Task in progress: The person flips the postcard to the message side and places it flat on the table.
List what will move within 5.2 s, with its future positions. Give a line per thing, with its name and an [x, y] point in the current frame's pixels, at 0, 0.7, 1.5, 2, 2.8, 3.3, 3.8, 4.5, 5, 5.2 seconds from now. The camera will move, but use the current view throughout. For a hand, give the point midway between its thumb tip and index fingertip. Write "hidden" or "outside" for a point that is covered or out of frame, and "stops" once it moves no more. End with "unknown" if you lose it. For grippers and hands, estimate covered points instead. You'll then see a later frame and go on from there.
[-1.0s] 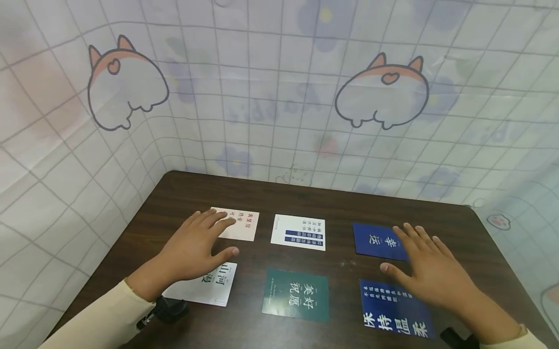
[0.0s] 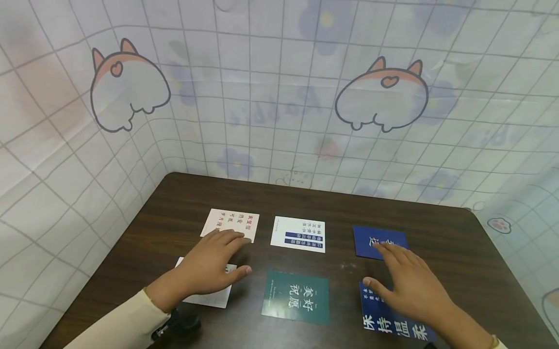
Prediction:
left hand: [251, 250] [254, 255] [259, 261] [262, 266] unknown
right hand: [365, 258] [358, 263] [351, 272] unknown

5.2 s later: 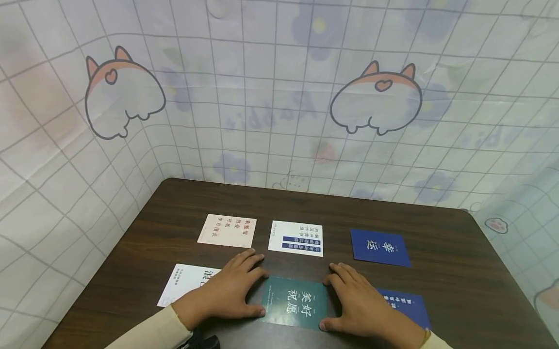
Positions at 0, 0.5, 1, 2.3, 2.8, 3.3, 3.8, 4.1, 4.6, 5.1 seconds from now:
green postcard with white back: [293, 303] [293, 303] [295, 302] [297, 288] [297, 287] [295, 289] [294, 295] [293, 299] stops

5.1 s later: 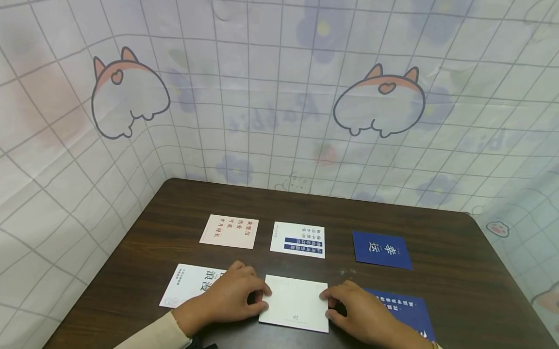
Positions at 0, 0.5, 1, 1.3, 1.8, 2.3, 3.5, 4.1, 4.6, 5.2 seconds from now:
right hand: [321, 301] [321, 302] [326, 301] [334, 299] [346, 298] [359, 298] [399, 300] [409, 303] [417, 309] [415, 310]

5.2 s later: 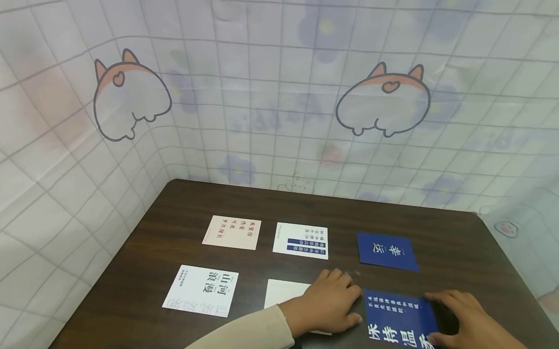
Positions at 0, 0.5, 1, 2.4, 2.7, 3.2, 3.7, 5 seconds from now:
blue postcard with large white text and white back: [401, 322] [401, 322] [403, 320] [406, 311] [408, 304] [410, 299] [406, 301] [399, 314]
left hand: [357, 301] [361, 301] [363, 302] [369, 291] [368, 290] [366, 290] [362, 291] [362, 306]
right hand: [420, 312] [420, 312] [420, 312] [427, 303] [427, 303] [429, 302] [433, 303] [418, 310]

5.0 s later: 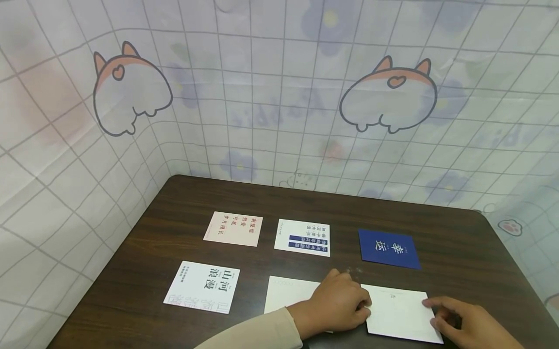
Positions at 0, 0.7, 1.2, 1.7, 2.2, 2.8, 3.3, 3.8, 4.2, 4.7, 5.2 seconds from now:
left hand: [364, 304] [363, 306] [363, 308] [358, 306] [350, 302] [333, 294] [322, 290] [311, 288] [298, 285] [283, 281] [269, 278]
right hand: [421, 308] [420, 312] [420, 315] [417, 310] [405, 305] [382, 297] [367, 292] [353, 289] [343, 286] [332, 283] [322, 280]

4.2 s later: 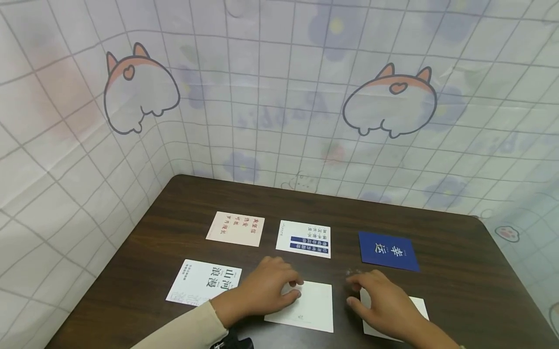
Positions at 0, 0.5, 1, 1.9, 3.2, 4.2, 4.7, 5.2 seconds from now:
left hand: [299, 285] [285, 281] [270, 278] [242, 271] [215, 266] [196, 264] [193, 267] [191, 265]
right hand: [344, 286] [333, 283] [323, 280] [307, 280] [274, 280] [255, 281] [243, 279] [240, 278]

